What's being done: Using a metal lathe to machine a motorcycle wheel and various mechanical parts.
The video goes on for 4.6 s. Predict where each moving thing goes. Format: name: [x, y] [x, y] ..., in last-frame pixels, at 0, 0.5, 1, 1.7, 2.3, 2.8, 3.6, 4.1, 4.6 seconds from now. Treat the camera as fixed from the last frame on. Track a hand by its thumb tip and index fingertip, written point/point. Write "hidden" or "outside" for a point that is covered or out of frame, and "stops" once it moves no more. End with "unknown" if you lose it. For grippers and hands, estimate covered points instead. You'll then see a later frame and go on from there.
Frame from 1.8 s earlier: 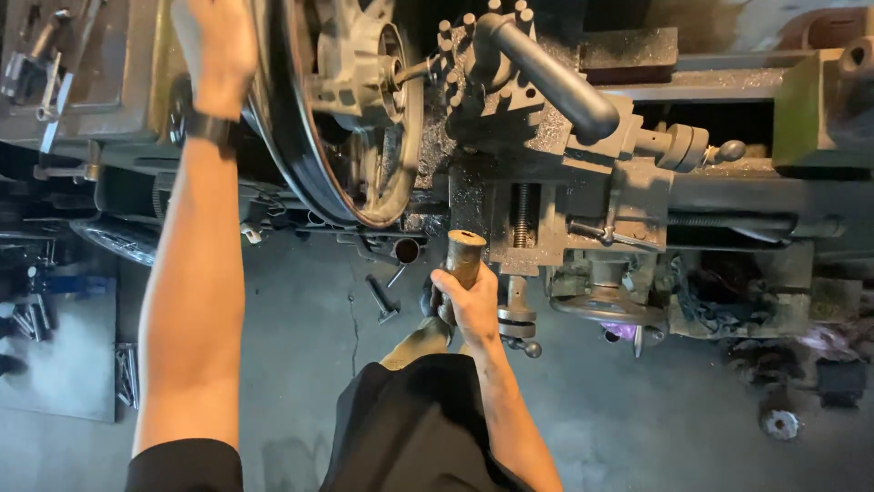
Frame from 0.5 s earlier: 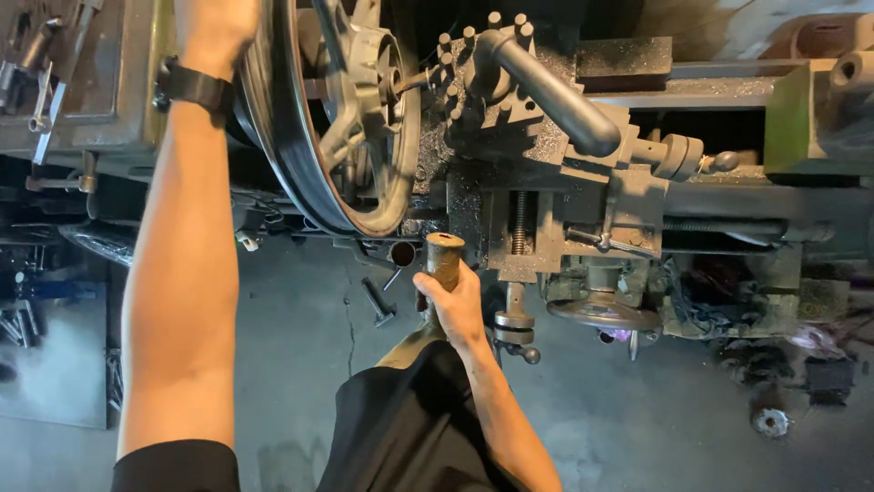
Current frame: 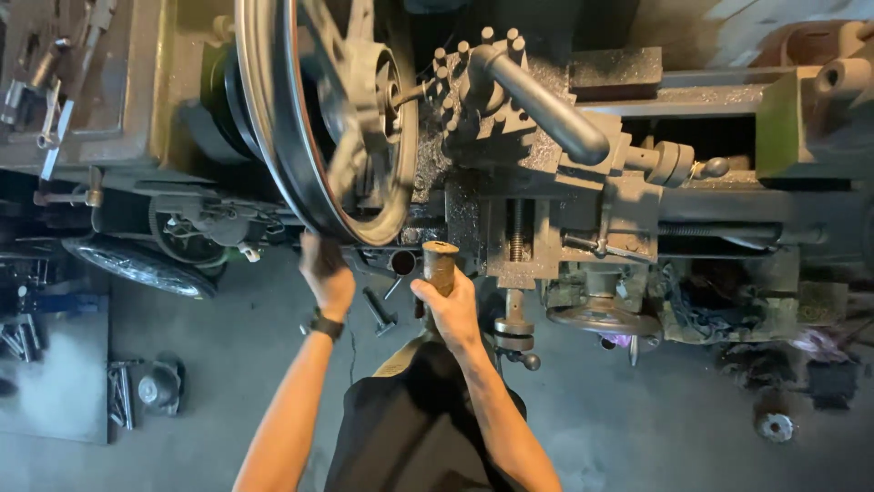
motorcycle wheel rim: [332, 98] [335, 106] [344, 85] [344, 85] [344, 85] [344, 85] [344, 85] [385, 145] [359, 192]
brass-headed hammer: [438, 268] [440, 268] [466, 280] [230, 23] [205, 32] [345, 240] hidden hidden hidden
left hand: [328, 240]/[331, 230] [253, 127]/[268, 152] [265, 182]/[306, 185] [330, 144]/[347, 126] [334, 140]/[348, 123] [347, 238]/[363, 232] [354, 299]/[334, 290] [279, 259]/[292, 265] [287, 250]/[308, 260]
right hand: [414, 283]/[423, 279] [416, 283]/[424, 281] [421, 283]/[433, 273] [213, 32]/[220, 25] [193, 42]/[196, 32] [332, 213]/[336, 216] [341, 142]/[371, 162] [359, 242]/[368, 233] [509, 366]/[513, 357]

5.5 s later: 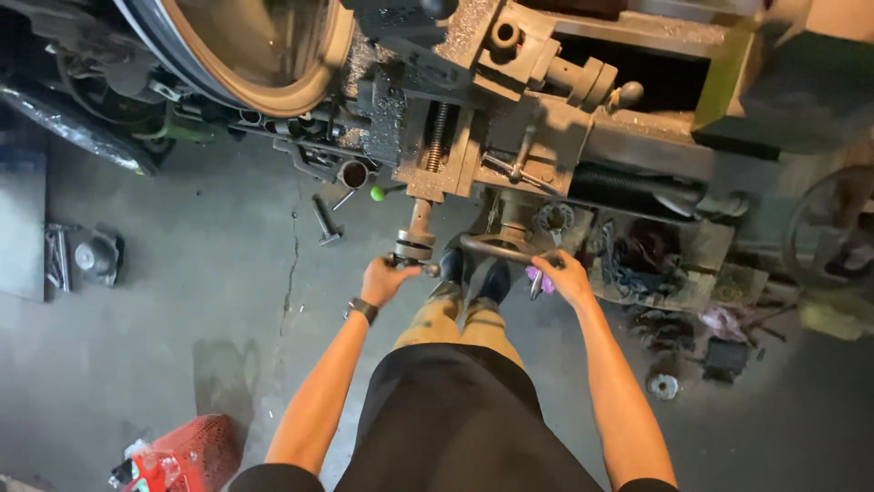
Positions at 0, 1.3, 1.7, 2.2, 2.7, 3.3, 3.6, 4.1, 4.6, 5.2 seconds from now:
left hand: [416, 269]/[396, 272] [410, 265]/[406, 260] [411, 266]/[403, 264] [413, 260]/[402, 262] [415, 259]/[402, 258] [420, 246]/[418, 243] [423, 247]/[413, 243] [429, 247]/[407, 244] [433, 248]/[404, 244] [425, 265]/[418, 242]
right hand: [535, 262]/[541, 261] [494, 249]/[516, 242] [474, 243]/[511, 250] stops

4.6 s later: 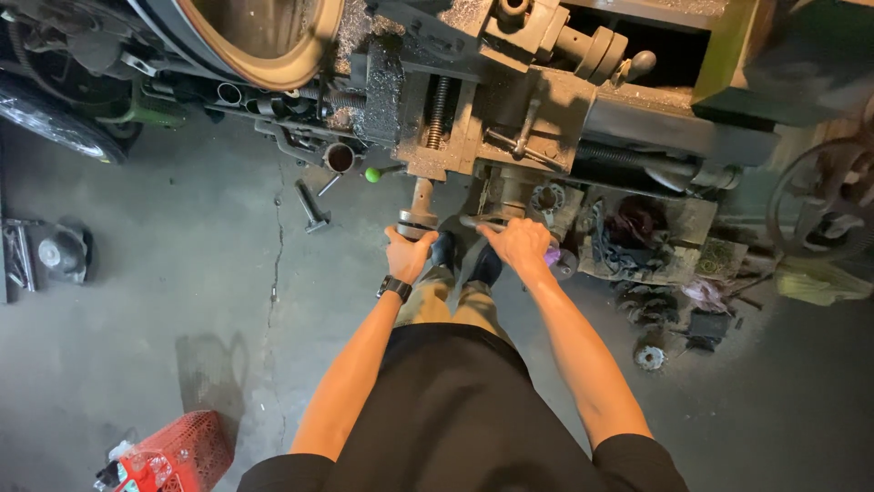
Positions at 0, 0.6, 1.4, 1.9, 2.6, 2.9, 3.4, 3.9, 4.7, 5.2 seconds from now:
cross-slide crank with dial: [417, 230] [415, 231] [416, 231] [417, 231] [409, 246] [398, 243] [426, 244] stops
carriage handwheel: [507, 225] [505, 225] [508, 226] [508, 223] [490, 207] [497, 234] [515, 236] stops
T-handle socket wrench: [520, 146] [520, 146] [520, 146] [520, 146] [520, 146] [520, 146] [520, 146] [530, 149] [653, 86] [560, 9]
left hand: [436, 232]/[404, 230] [427, 250]/[418, 227] [433, 261]/[398, 237] [421, 263]/[381, 219] [385, 272]/[387, 267] [374, 257]/[365, 243] [413, 255]/[374, 219] [499, 89]/[507, 39] outside outside
right hand: [477, 227]/[513, 236] [477, 228]/[514, 234] [479, 228]/[513, 234] [481, 229]/[514, 234] [491, 232]/[528, 221] [496, 275]/[522, 263] [559, 290]/[560, 292] [526, 155]/[535, 134] [678, 90]/[678, 86] outside

